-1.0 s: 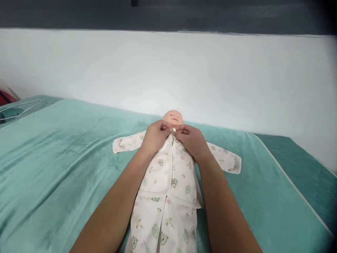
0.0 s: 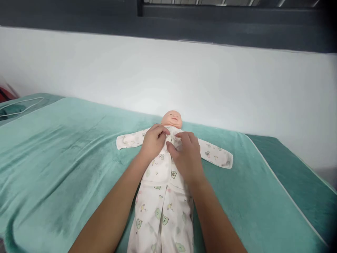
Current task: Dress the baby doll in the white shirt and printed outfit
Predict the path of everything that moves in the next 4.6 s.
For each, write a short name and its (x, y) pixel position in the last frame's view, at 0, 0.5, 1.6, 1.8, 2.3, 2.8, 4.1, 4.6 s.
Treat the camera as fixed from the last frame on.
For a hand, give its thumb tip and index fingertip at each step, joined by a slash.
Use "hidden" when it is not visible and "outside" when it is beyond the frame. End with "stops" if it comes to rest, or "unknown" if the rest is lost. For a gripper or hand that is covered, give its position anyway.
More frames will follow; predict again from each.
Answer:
left hand: (164, 133)/(170, 135) (171, 139)/(173, 139) (174, 140)/(173, 138) (170, 140)/(172, 138) (173, 140)/(173, 142) (170, 134)/(178, 127) (171, 134)/(176, 129) (162, 131)/(167, 131)
right hand: (170, 143)/(174, 138) (174, 142)/(174, 144) (172, 146)/(172, 142) (173, 150)/(175, 143) (178, 157)/(183, 160) (173, 160)/(181, 167) (176, 137)/(171, 131) (173, 154)/(179, 160)

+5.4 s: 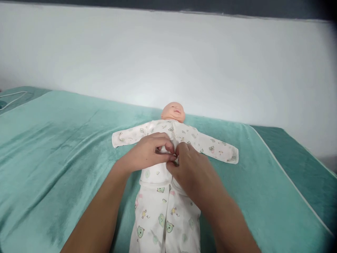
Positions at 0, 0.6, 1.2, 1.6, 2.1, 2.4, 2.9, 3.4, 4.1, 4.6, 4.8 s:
white printed baby shirt: (170, 149) (172, 155) stops
left hand: (173, 155)/(171, 157) (172, 151)/(168, 154) (172, 155)/(171, 156) (174, 156)/(172, 156) (177, 157)/(175, 155) (177, 157)/(173, 155) (171, 158)/(171, 154) (172, 157)/(172, 153) (171, 158)/(170, 152) (169, 158)/(165, 151) (171, 158)/(166, 153)
right hand: (176, 160)/(178, 160) (185, 154)/(185, 158) (179, 157)/(181, 160) (177, 158)/(180, 162) (177, 155)/(179, 156) (177, 155)/(178, 157) (178, 156)/(174, 154) (178, 156)/(172, 151) (177, 156)/(169, 146) stops

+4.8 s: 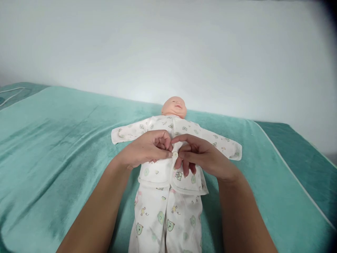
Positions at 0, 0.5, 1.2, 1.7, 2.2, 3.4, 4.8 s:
white printed baby shirt: (173, 154) (173, 155) (173, 151) (171, 150) (172, 146) (171, 146) (171, 143)
left hand: (172, 156)/(166, 150) (172, 160)/(174, 158) (162, 137)/(167, 141) (144, 126)/(150, 121) (124, 137)/(118, 125) (110, 138)/(113, 127) (108, 139)/(115, 130)
right hand: (178, 152)/(169, 142) (179, 153)/(169, 142) (196, 131)/(191, 131) (183, 145)/(171, 151) (238, 153)/(242, 147) (236, 156)/(234, 149) outside

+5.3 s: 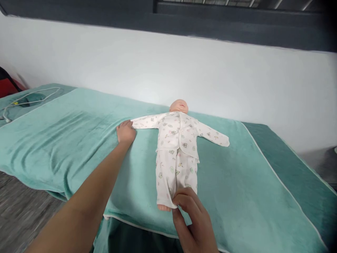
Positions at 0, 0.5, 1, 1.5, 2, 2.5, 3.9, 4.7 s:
white printed baby pants: (176, 176) (176, 174) (176, 177) (176, 179) (177, 179) (177, 177) (187, 175) (187, 175)
right hand: (178, 206)/(172, 207) (176, 200)/(171, 192) (179, 210)/(175, 203) (191, 204)/(189, 196) (200, 215)/(198, 210) (178, 208)/(177, 199) (205, 148)/(209, 139) (183, 151)/(182, 154)

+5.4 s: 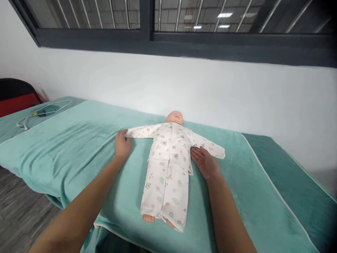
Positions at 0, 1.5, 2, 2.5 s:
left hand: (127, 138)/(129, 130) (159, 140)/(160, 138) (154, 138)/(156, 139) (154, 139)/(155, 140)
right hand: (198, 146)/(196, 147) (212, 146)/(210, 143) (224, 154)/(230, 152) unknown

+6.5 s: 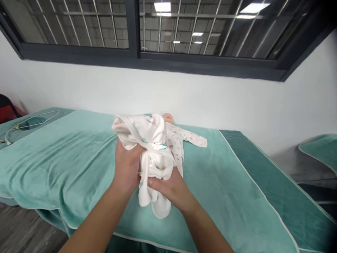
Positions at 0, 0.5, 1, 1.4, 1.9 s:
white printed baby shirt: (175, 139) (175, 139) (175, 139) (165, 124) (168, 120)
white garment with teal and pink print: (150, 153) (214, 139) (226, 170) stops
left hand: (151, 136)/(143, 121) (159, 152)/(157, 140) (157, 134)/(160, 133) (165, 124)/(171, 122) (164, 124)/(170, 122)
right hand: (145, 179)/(158, 142) (208, 149)/(220, 134) (214, 161)/(226, 150) (171, 126)/(171, 122) (171, 126)/(169, 125)

